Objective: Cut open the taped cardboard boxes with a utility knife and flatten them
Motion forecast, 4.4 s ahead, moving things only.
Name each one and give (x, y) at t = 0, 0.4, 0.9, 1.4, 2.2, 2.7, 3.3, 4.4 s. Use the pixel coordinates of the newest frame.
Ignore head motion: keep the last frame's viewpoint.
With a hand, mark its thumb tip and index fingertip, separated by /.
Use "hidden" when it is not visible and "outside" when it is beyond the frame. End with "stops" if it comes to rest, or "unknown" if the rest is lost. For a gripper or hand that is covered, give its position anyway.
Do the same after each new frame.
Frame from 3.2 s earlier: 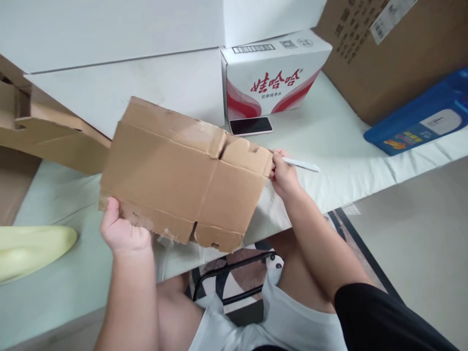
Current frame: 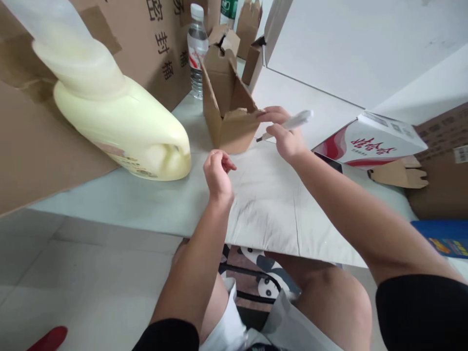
white utility knife: (288, 125) (383, 225) (391, 245) (362, 231) (351, 223) (349, 222) (347, 220) (345, 219)
brown cardboard box with taped flaps: (228, 107) (289, 181) (298, 185) (329, 181) (317, 180) (315, 181) stops
left hand: (220, 150)/(224, 160) (223, 140)/(230, 138) unknown
right hand: (261, 125)/(255, 125) (358, 217)/(332, 215) (350, 228)/(345, 232) (338, 220)/(323, 200) (332, 211)/(330, 199) (330, 211)/(329, 200) (328, 211)/(328, 200) (327, 210)/(331, 196)

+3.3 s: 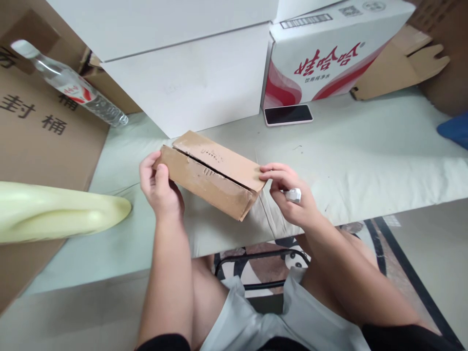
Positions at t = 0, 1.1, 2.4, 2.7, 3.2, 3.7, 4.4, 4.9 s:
white utility knife: (291, 195) (290, 194) (286, 191) (287, 192) (285, 191) (282, 193) stops
right hand: (273, 191)/(257, 183) (274, 188)/(258, 176) (269, 186)/(261, 180) (270, 187)/(261, 180) (269, 186)/(261, 179) (265, 187)/(260, 180) stops

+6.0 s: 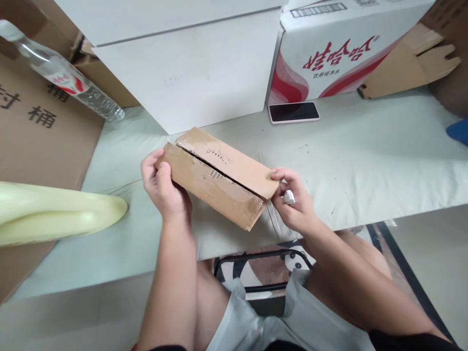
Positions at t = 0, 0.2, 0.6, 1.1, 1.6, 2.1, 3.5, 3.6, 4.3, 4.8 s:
white utility knife: (288, 197) (288, 198) (288, 197) (288, 197) (288, 197) (287, 199) (287, 198) (287, 198) (283, 186) (292, 189)
brown cardboard box with taped flaps: (220, 178) (220, 179) (220, 178) (220, 178) (221, 179) (220, 179) (220, 178) (220, 178) (221, 179) (206, 179)
left hand: (167, 165)/(161, 156) (167, 163)/(161, 155) (168, 165)/(160, 156) (167, 165)/(160, 156) (168, 164)/(161, 156) (168, 164)/(161, 155) (168, 163)/(161, 155) (168, 163)/(161, 155) (164, 163)/(158, 158) (141, 164)/(141, 157)

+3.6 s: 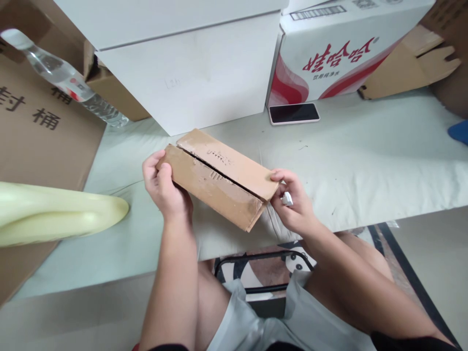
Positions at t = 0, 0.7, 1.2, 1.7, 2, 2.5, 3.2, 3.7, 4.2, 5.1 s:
white utility knife: (287, 199) (283, 187) (292, 190) (288, 192) (296, 190) (306, 186) (303, 180) (301, 180) (299, 180) (296, 180)
brown cardboard box with taped flaps: (220, 179) (220, 180) (206, 180) (227, 167) (241, 157) (242, 170) (246, 153) (242, 145) (239, 143) (238, 142)
left hand: (168, 165)/(161, 157) (165, 164)/(159, 159) (142, 165)/(142, 158) (153, 161)/(148, 159) (172, 158)/(163, 158) unknown
right hand: (269, 196)/(268, 181) (269, 191)/(263, 182) (269, 185)/(263, 181) (269, 191)/(271, 188) (286, 187)/(274, 183) (283, 197)/(281, 168) (280, 180)/(282, 157) (281, 178)/(280, 166) (282, 176)/(280, 171) (280, 177)/(277, 174)

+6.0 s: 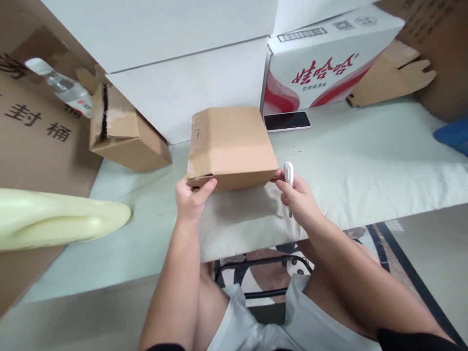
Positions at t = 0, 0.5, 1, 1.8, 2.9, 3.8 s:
white utility knife: (289, 183) (285, 186) (284, 182) (295, 180) (307, 176) (301, 183)
brown cardboard box with taped flaps: (233, 149) (225, 151) (227, 154) (235, 157) (240, 158) (239, 157)
left hand: (216, 179)/(207, 175) (210, 177)/(195, 156) (210, 182)/(196, 159) (216, 187)/(211, 169) (216, 186)/(209, 169) (213, 185)/(202, 163)
right hand: (274, 180)/(271, 177) (268, 191)/(266, 175) (269, 181)/(264, 171) (273, 179)/(272, 162) (288, 164)/(300, 167) (288, 172)/(280, 171)

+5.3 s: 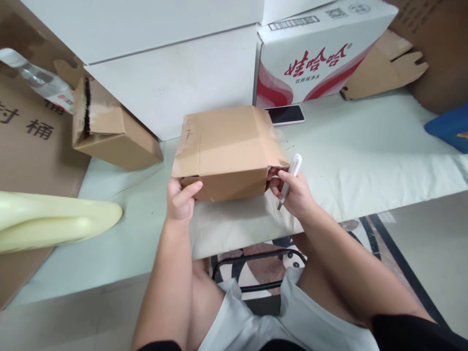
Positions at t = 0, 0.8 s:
left hand: (202, 181)/(191, 163) (205, 182)/(203, 175)
right hand: (274, 172)/(271, 175) (261, 177)/(275, 178)

